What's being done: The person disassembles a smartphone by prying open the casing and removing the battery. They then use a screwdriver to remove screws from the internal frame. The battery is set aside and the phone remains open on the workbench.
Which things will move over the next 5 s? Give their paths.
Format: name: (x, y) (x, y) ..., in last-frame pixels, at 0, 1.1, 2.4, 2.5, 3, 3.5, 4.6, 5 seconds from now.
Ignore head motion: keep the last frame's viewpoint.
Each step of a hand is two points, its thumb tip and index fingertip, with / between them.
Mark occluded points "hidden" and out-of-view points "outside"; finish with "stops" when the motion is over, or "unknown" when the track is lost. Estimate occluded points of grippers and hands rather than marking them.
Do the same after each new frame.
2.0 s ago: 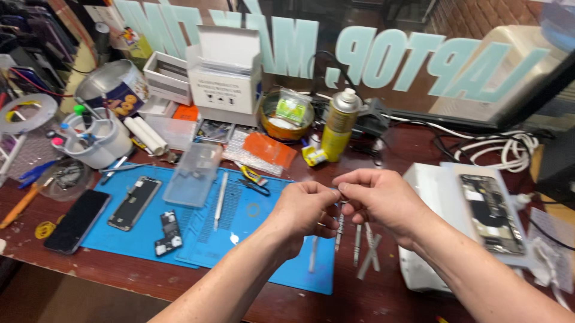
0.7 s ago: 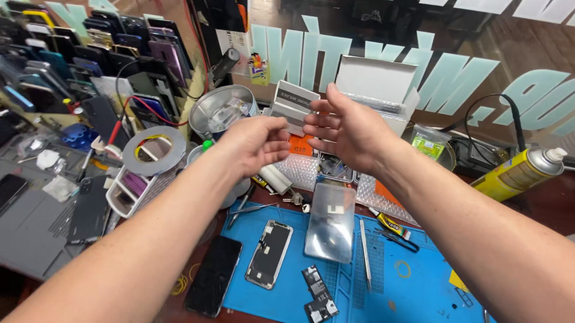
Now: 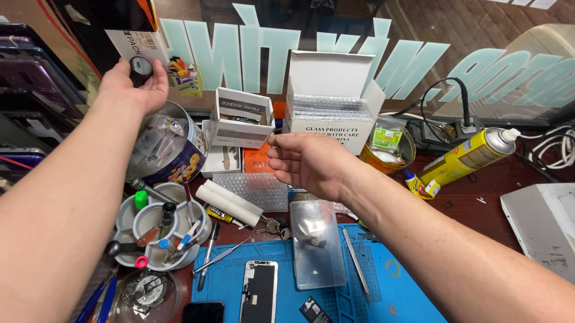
black CJ-2 electric rotary tool: (140, 70) outside outside outside outside outside outside outside
left hand: (121, 57)/(146, 59) outside outside outside outside outside outside outside
right hand: (278, 137)/(270, 143) outside outside outside outside outside outside outside

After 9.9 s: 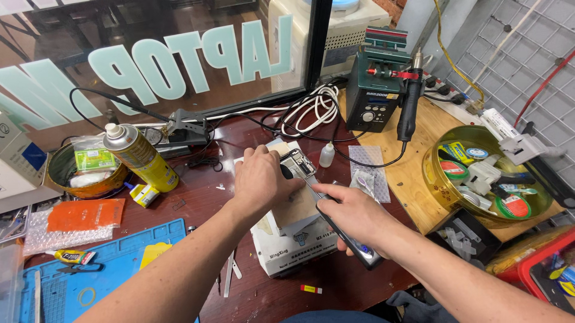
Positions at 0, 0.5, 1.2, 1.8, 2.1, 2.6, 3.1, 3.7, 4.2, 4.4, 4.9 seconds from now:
black CJ-2 electric rotary tool: (349, 233) (351, 229) (354, 229) (395, 227) (391, 235) (406, 232) (383, 215) (370, 222) (361, 228) (353, 226) (352, 227)
left hand: (301, 185)/(275, 166) (301, 185)/(276, 167) (301, 186)/(276, 167) (290, 187)/(290, 182) (270, 207)/(267, 203) (149, 134)/(149, 135) (169, 201)/(165, 208) (93, 287)/(93, 301) (181, 200)/(175, 197) (270, 187)/(243, 157) (303, 188)/(274, 167)
right hand: (318, 203)/(311, 187) (320, 202)/(313, 185) (325, 196)/(316, 181) (349, 202)/(325, 188) (346, 217)/(317, 203) (352, 200)/(321, 187) (347, 177)/(331, 167) (333, 186)/(318, 178) (329, 197)/(321, 186) (321, 198)/(314, 184) (320, 201)/(315, 185)

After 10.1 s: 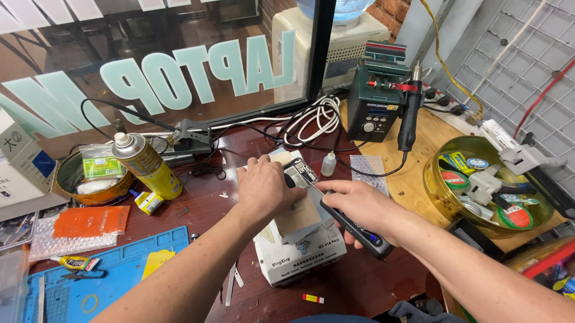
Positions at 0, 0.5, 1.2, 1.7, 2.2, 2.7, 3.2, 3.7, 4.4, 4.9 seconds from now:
black CJ-2 electric rotary tool: (355, 226) (348, 235) (346, 240) (347, 238) (347, 233) (395, 227) (422, 229) (412, 240) (333, 247) (330, 255)
left hand: (303, 195)/(277, 178) (303, 195)/(277, 180) (303, 192)/(278, 177) (303, 193)/(277, 179) (304, 195)/(279, 181) (300, 208)/(312, 198) (301, 246)/(298, 243) (196, 259)/(193, 256) (99, 321)/(100, 318) (101, 316)/(105, 318)
right hand: (323, 197)/(315, 184) (320, 207)/(315, 192) (317, 211)/(311, 195) (317, 209)/(312, 193) (320, 202)/(313, 188) (354, 209)/(329, 198) (379, 225)/(338, 222) (368, 235)/(328, 237) (292, 237)/(273, 228) (290, 240)/(274, 230)

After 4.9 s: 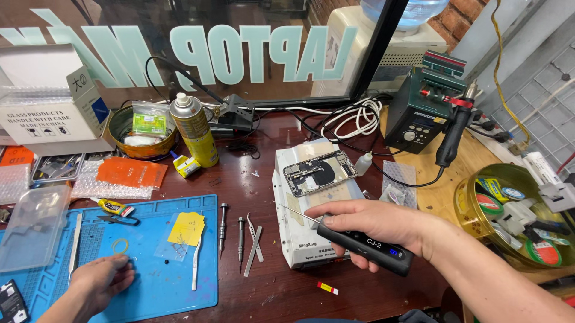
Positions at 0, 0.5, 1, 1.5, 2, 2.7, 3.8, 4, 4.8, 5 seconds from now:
black CJ-2 electric rotary tool: (364, 245) (399, 247) (408, 239) (401, 236) (389, 227) (383, 216) (380, 218) stops
left hand: (125, 257)/(127, 260) (111, 246)/(119, 254) (96, 258)/(100, 251) (101, 252)/(101, 255) (274, 172)/(263, 162) (344, 180)/(311, 160) stops
right hand: (329, 222)/(309, 212) (368, 207)/(349, 196) (380, 198)/(361, 191) (373, 196)/(358, 189) (365, 194)/(356, 184) (356, 186)/(348, 175) (353, 188)/(344, 175) stops

